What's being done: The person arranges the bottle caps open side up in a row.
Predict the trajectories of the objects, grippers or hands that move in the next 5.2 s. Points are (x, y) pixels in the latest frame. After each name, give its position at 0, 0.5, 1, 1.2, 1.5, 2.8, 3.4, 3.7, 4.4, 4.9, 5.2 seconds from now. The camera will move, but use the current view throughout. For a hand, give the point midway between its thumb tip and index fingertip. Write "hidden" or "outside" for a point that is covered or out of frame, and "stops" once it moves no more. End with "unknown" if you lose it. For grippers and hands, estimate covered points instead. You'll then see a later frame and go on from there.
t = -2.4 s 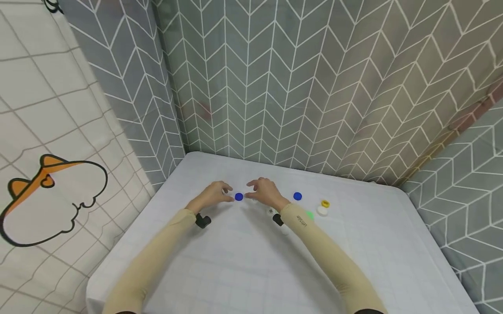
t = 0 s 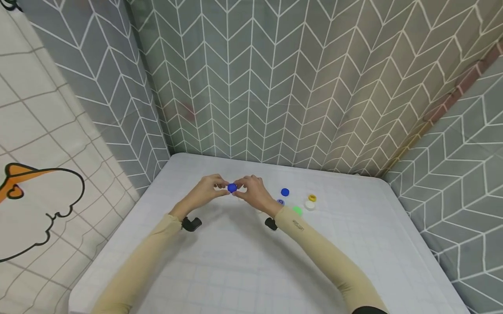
dark blue bottle cap: (232, 188) (238, 191) (241, 198) (242, 197) (241, 193) (234, 196) (232, 202) (228, 216) (228, 246) stops
left hand: (228, 191) (232, 195) (236, 202) (237, 201) (237, 198) (235, 199) (231, 205) (227, 222) (223, 251) stops
right hand: (230, 192) (236, 196) (240, 202) (240, 201) (240, 197) (234, 199) (232, 206) (227, 222) (230, 251) stops

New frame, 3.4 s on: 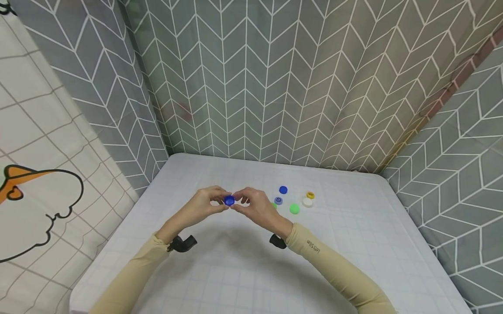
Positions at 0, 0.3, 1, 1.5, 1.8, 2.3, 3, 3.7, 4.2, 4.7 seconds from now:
dark blue bottle cap: (229, 201) (225, 215) (226, 244) stops
left hand: (228, 204) (224, 220) (221, 250) (223, 248) (224, 249) (230, 224) (229, 200) (233, 190) (235, 196) (236, 198)
right hand: (229, 204) (225, 220) (228, 249) (227, 247) (228, 247) (232, 224) (252, 192) (245, 187) (241, 196) (240, 198)

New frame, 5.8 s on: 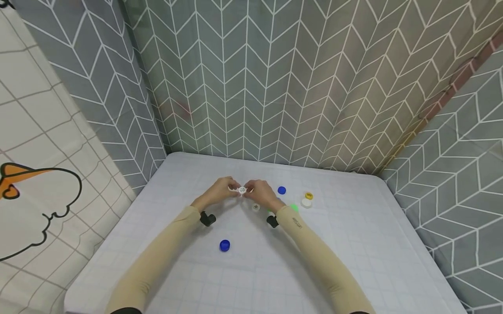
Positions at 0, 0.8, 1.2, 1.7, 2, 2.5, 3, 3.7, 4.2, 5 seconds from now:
white bottle cap with green print: (242, 190) (248, 180) (250, 185) (250, 189) (250, 189) (251, 187) (249, 189) (247, 194) (243, 217) (243, 249)
left hand: (239, 193) (244, 183) (246, 188) (246, 192) (246, 192) (247, 190) (245, 189) (246, 195) (243, 218) (245, 249)
right hand: (241, 193) (246, 184) (249, 188) (249, 191) (249, 191) (251, 191) (249, 191) (247, 198) (242, 221) (243, 253)

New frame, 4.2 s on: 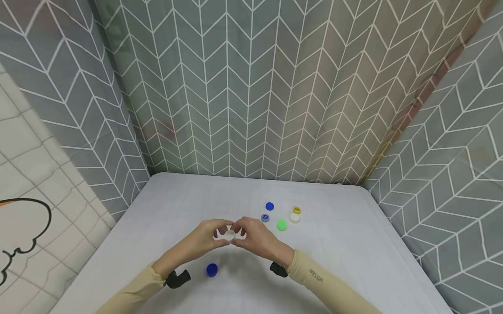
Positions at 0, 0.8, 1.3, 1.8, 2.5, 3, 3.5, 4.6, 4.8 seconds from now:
white bottle cap with green print: (229, 235) (231, 269) (230, 272) stops
white bottle cap with dark logo: (244, 226) (244, 226) (244, 226) (244, 226) (244, 226) (246, 228) (246, 228) (249, 216) (249, 213)
left hand: (229, 236) (233, 269) (231, 273) (235, 275) (237, 231) (242, 233) (240, 233) (244, 221) (245, 219)
right hand: (229, 239) (230, 274) (228, 276) (226, 278) (242, 239) (246, 232) (244, 232) (246, 221) (246, 218)

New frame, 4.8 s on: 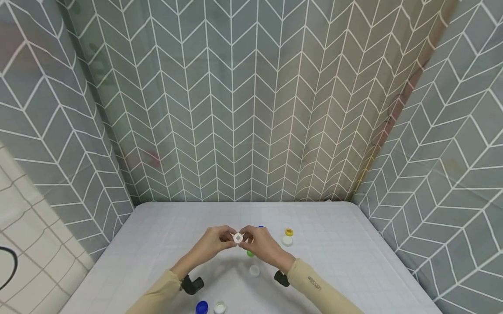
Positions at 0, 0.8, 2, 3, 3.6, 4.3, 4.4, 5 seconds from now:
white bottle cap with dark logo: (237, 237) (236, 238) (237, 237) (237, 241) (239, 267) (239, 298) (240, 300) (238, 304)
left hand: (235, 243) (234, 243) (231, 237) (235, 246) (236, 274) (235, 306) (235, 309) (235, 312)
right hand: (236, 243) (235, 239) (235, 241) (235, 248) (237, 274) (238, 303) (238, 305) (236, 309)

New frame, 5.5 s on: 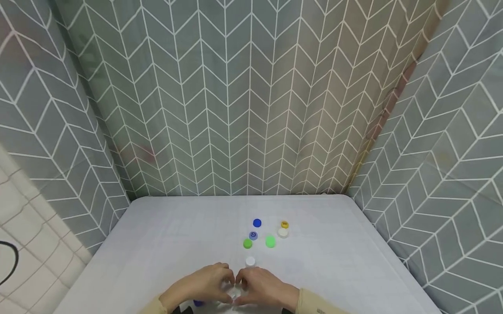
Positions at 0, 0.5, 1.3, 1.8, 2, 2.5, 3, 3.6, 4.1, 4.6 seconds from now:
plain white bottle cap: (250, 262) (250, 262) (251, 261) (251, 261) (250, 262) (250, 264) (250, 259) (251, 253) (252, 245) (253, 239)
left hand: (231, 299) (239, 265) (245, 263) (246, 267) (246, 268) (246, 269) (247, 265) (247, 259) (248, 249) (249, 242)
right hand: (233, 299) (248, 267) (251, 266) (250, 267) (250, 268) (249, 270) (250, 265) (249, 255) (250, 247) (253, 244)

